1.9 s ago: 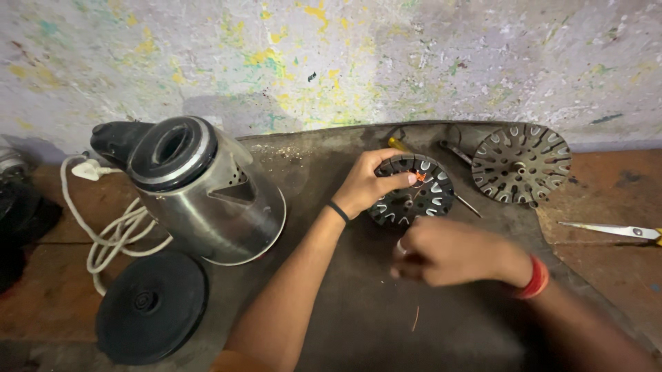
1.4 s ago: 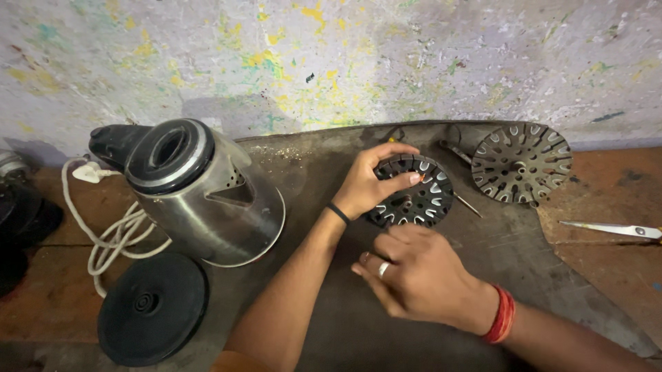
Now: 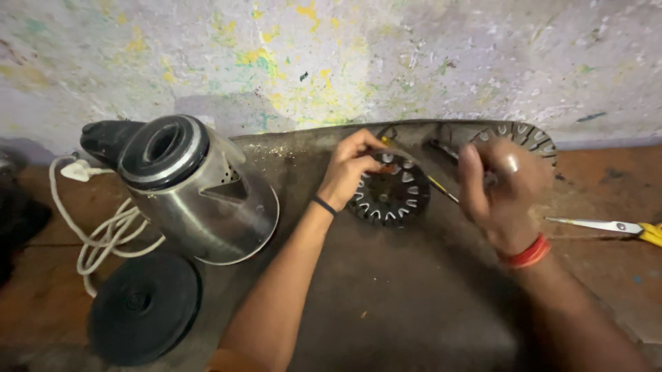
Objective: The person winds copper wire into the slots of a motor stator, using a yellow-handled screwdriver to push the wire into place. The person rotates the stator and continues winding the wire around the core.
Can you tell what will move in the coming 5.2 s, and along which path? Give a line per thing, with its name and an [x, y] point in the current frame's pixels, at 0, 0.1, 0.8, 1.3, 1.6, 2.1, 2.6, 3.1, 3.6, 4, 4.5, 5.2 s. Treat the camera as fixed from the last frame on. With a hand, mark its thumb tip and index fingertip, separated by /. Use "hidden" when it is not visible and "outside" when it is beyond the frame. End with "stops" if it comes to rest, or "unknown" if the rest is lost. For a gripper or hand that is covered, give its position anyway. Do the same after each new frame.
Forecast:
black motor stator with copper coils: [388, 190] [385, 191] [367, 203] [349, 204] [355, 204] [359, 205] [360, 205] [362, 205] [360, 204] [361, 206] [374, 214] [366, 212]
yellow-handled screwdriver: [426, 176] [426, 176] [416, 162] [475, 130] [470, 145] [466, 154] [465, 154] [469, 161] [462, 207] [471, 202] [490, 168] [489, 212]
left hand: [379, 160]/[383, 151] [374, 151]/[376, 153] [365, 152]/[364, 170] [360, 154]/[361, 172] [369, 154]/[369, 172] [372, 155]/[372, 174] [372, 155]/[370, 175] [373, 156]/[373, 173] [371, 157]/[371, 175] [373, 157]/[373, 176] [391, 170]/[387, 188] [382, 165]/[376, 183]
right hand: [466, 150]/[471, 157] [450, 148]/[458, 155] [433, 188]/[448, 183] [428, 162]/[432, 148] [414, 169]/[422, 155] [407, 174]/[417, 162] [408, 172]/[416, 162] [408, 175]/[421, 166] [395, 196]/[410, 189] [401, 193]/[400, 191] [412, 190]/[417, 192] [413, 199]/[415, 203]

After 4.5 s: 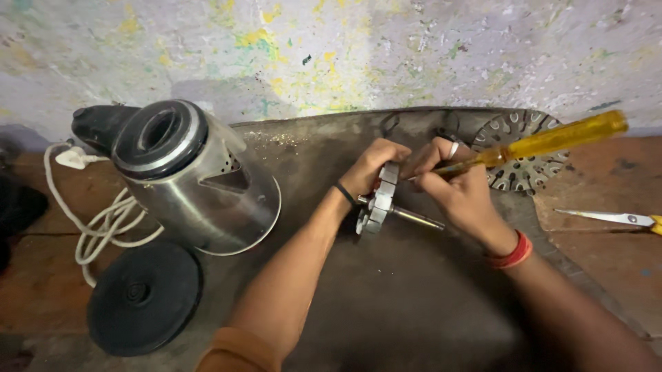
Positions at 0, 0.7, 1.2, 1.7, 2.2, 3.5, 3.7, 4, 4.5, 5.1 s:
black motor stator with copper coils: [380, 200] [372, 198] [374, 199] [374, 200] [375, 198] [394, 195] [389, 191] [388, 192] [400, 187] [392, 187]
yellow-handled screwdriver: [505, 153] [503, 197] [500, 193] [502, 226] [497, 216] [404, 131] stops
thin copper wire: hidden hidden hidden hidden hidden [399, 236] [395, 232] [384, 237] [398, 198] [360, 251]
left hand: [399, 155]/[394, 174] [390, 150]/[382, 169] [393, 152]/[380, 167] [391, 152]/[384, 171] [392, 150]/[384, 166] [397, 156]/[402, 150] [400, 164]/[391, 147] [400, 170]/[394, 150] [407, 174]/[405, 153] [406, 163]/[403, 156]
right hand: [421, 175]/[426, 178] [422, 185]/[424, 188] [421, 181]/[423, 186] [414, 191]/[424, 197] [419, 184]/[425, 193] [435, 179]/[423, 171] [419, 190]/[406, 171] [403, 194]/[402, 181] [390, 253]/[376, 244] [421, 202]/[405, 193]

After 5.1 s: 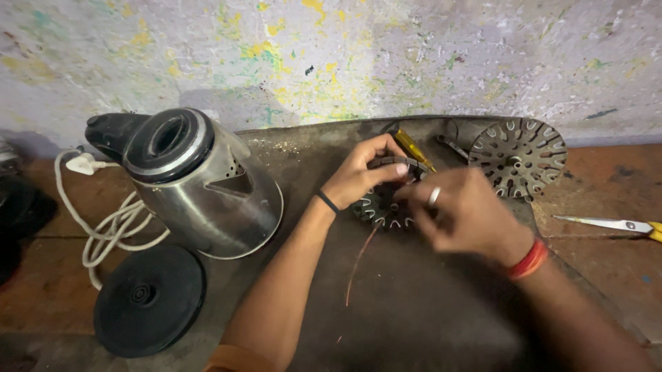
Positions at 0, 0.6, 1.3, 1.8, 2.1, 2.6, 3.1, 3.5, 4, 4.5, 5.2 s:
black motor stator with copper coils: [391, 194] [396, 192] [396, 201] [398, 201] [400, 202] [403, 200] stops
thin copper wire: [359, 258] [363, 238] [399, 205] [414, 171] [413, 173] [404, 198] [407, 190] [384, 244] [403, 238] [390, 236] [377, 245]
left hand: [404, 170]/[402, 164] [397, 174]/[415, 173] [397, 171]/[402, 183] [413, 184]/[411, 160] [412, 190]/[411, 161] [405, 180]/[413, 158] [402, 167]/[411, 162] [408, 176]/[419, 162] [409, 177]/[420, 164] [407, 175]/[418, 172] [410, 177]/[415, 177]
right hand: [419, 210]/[403, 201] [397, 238]/[389, 225] [427, 164]/[420, 155] [427, 152]/[427, 146] [426, 150]/[426, 144] [427, 151]/[426, 144] [392, 250]/[387, 237] [396, 243]/[414, 231] [420, 232]/[444, 221] [407, 228]/[428, 223] [395, 245]/[409, 241]

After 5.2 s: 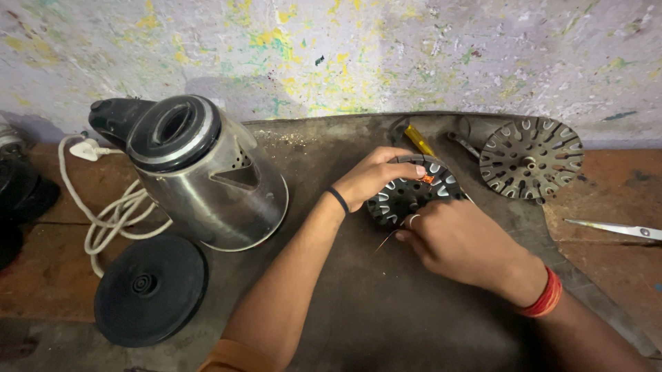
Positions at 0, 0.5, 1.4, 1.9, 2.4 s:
thin copper wire: [385, 241] [383, 243] [420, 205] stops
left hand: [420, 173]/[425, 173] [422, 191]/[430, 151] [423, 180]/[432, 163] stops
right hand: [403, 242]/[417, 238] [399, 246]/[417, 244] [396, 269]/[419, 271] [393, 275]/[415, 278] [391, 280]/[410, 280]

